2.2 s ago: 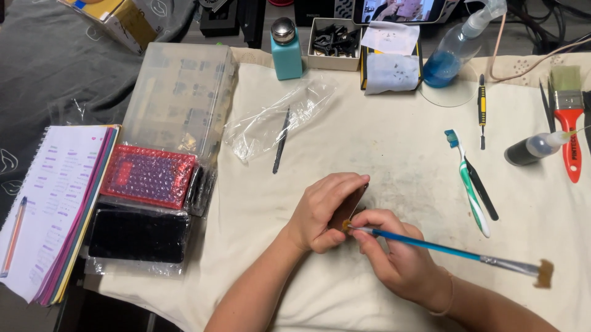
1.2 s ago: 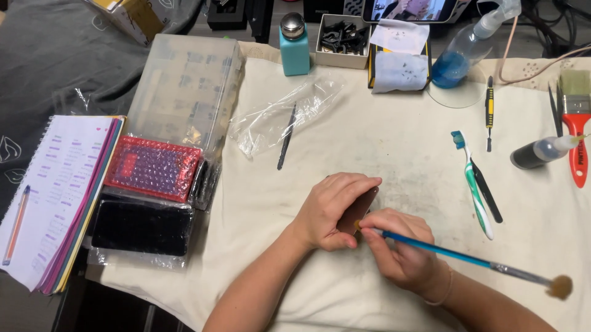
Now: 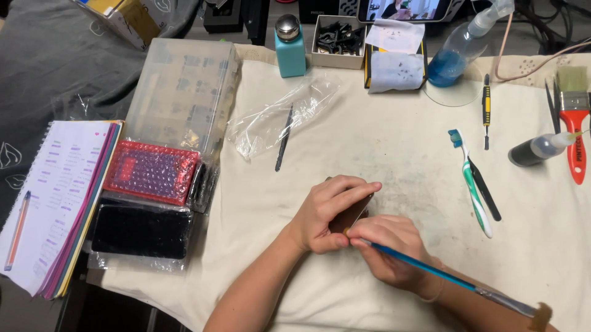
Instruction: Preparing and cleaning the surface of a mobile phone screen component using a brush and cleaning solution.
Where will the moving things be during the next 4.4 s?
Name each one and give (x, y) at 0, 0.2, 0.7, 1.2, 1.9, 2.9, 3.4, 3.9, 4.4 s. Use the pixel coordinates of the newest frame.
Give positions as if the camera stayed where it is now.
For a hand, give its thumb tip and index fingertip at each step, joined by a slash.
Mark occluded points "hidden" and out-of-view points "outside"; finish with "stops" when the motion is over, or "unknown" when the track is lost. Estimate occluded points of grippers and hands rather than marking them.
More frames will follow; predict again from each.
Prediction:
blue-handled thin brush: (450, 279) (452, 262) (452, 261) (464, 245) (462, 250) (457, 254) (457, 252) (446, 265) (442, 281)
right hand: (357, 239)/(352, 237) (361, 229)/(357, 226) (361, 227)/(357, 225) (369, 203)/(364, 204) (369, 213)/(367, 209) (368, 214)/(365, 211) (364, 222)/(362, 219) (351, 242)/(349, 238) (352, 237)/(350, 234)

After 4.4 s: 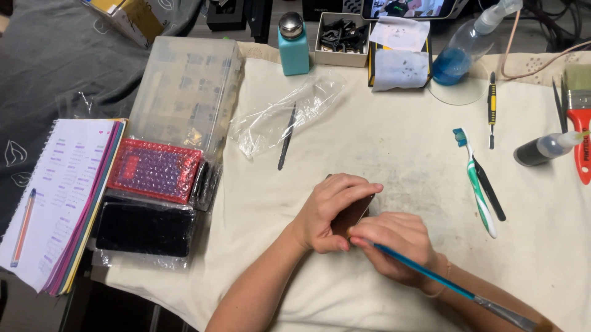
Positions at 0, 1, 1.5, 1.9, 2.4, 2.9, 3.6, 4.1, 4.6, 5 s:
thin phone screen panel: (351, 213) (348, 214) (348, 214) (348, 214) (352, 210) (353, 209) (374, 201) stops
blue-handled thin brush: (446, 282) (461, 253) (473, 222) (473, 231) (466, 242) (457, 260) (454, 151) (377, 182) (309, 169) (332, 173)
needle-tip squeeze bottle with black label: (543, 149) (543, 149) (543, 149) (543, 149) (543, 149) (543, 149) (543, 149) (543, 149) (543, 149) (538, 137)
left hand: (347, 246)/(378, 190) (353, 237)/(378, 190) (358, 235)/(378, 188) (358, 236)/(380, 188) (353, 233)/(378, 183) (351, 236)/(378, 184) (378, 202)/(369, 160) (372, 204)/(372, 193) (297, 173)/(279, 163) (331, 176)/(329, 169)
right hand: (355, 237)/(353, 234) (364, 219)/(363, 220) (377, 200)/(376, 199) (377, 199)/(376, 197) (369, 207)/(369, 209) (358, 224)/(359, 224) (417, 166)/(412, 182) (369, 190)/(361, 200) (504, 146)/(553, 164) (551, 142)/(547, 126)

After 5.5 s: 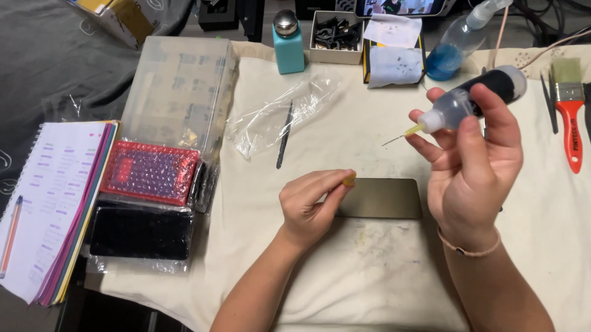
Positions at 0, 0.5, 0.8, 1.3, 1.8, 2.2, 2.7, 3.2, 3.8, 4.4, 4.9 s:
blue-handled thin brush: (348, 181) (361, 191) (363, 192) (363, 191) (363, 194) (361, 193) (362, 196) (362, 197) (357, 194) (387, 192) (468, 155)
needle-tip squeeze bottle with black label: (473, 99) (459, 133) (453, 137) (456, 139) (468, 138) (445, 123) (435, 102) (485, 100) stops
left hand: (346, 179)/(348, 176) (358, 191)/(360, 186) (358, 192)/(362, 187) (358, 192)/(362, 188) (359, 192)/(361, 190) (355, 192)/(360, 187) (354, 194)/(361, 192) (357, 195)/(362, 192) (351, 192)/(355, 189) (348, 169)/(343, 162) (349, 209)/(356, 168)
right hand: (468, 117)/(475, 89) (441, 168)/(446, 154) (440, 170)/(442, 164) (444, 172)/(445, 167) (451, 170)/(453, 164) (443, 152)/(443, 131) (435, 122)/(442, 91) (469, 122)/(497, 90) (470, 133)/(511, 105) (372, 181)/(358, 156) (438, 124)/(429, 110)

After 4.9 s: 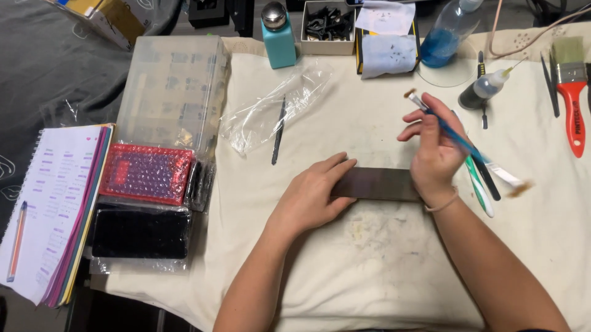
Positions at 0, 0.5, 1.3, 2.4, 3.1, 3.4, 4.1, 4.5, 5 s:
thin phone screen panel: (374, 184) (384, 163) (387, 152) stops
blue-handled thin brush: (464, 144) (533, 137) (503, 125) (471, 155) (486, 139) (471, 138) (440, 178) (439, 183) (436, 186)
left hand: (346, 202)/(353, 161) (359, 177)/(370, 164) (360, 178)/(376, 157) (359, 175)/(378, 155) (360, 177)/(379, 156) (359, 176)/(378, 155) (360, 177)/(377, 157) (369, 178)/(381, 156) (370, 180)/(383, 151)
right hand: (434, 113)/(424, 99) (463, 127)/(472, 128) (429, 124)/(423, 122) (406, 136)/(404, 132) (418, 133)/(415, 136) (408, 133)/(406, 136) (380, 164)/(379, 164) (381, 163)/(382, 163) (373, 174)/(373, 171)

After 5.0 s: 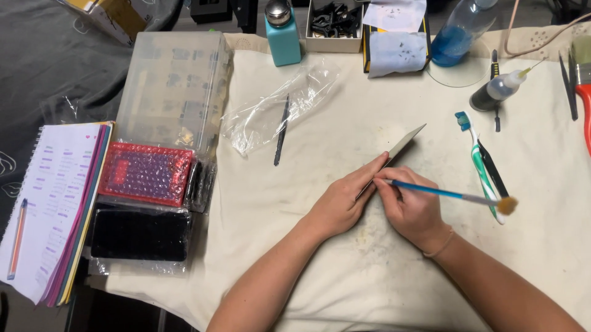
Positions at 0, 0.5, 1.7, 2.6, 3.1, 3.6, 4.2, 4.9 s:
blue-handled thin brush: (443, 193) (416, 223) (421, 212) (449, 190) (463, 179) (468, 182) (477, 167) (500, 152)
right hand: (377, 178)/(378, 175) (359, 196)/(361, 192) (365, 187)/(364, 186) (389, 162)/(390, 161) (397, 154)/(399, 156) (399, 154)/(402, 154) (407, 143)/(411, 146) (424, 130)/(425, 134)

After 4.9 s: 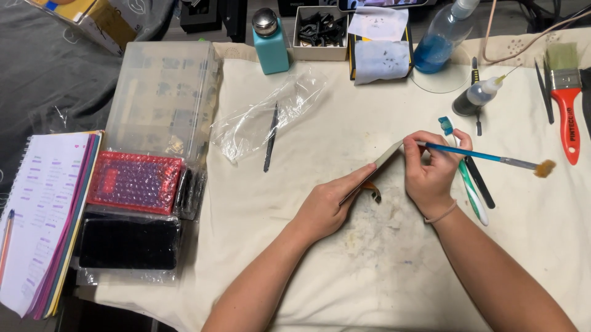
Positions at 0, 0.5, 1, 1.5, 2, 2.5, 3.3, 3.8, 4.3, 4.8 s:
blue-handled thin brush: (478, 155) (473, 159) (471, 160) (465, 164) (450, 175) (429, 195) (413, 204) (394, 213) (391, 233) (395, 224)
right hand: (406, 135)/(408, 139) (404, 138)/(407, 143) (403, 140)/(405, 144) (399, 142)/(402, 145) (385, 154)/(388, 157) (369, 170)/(373, 171) (356, 181)/(361, 182) (345, 190)/(350, 191) (336, 204)/(341, 203) (342, 196)/(347, 194)

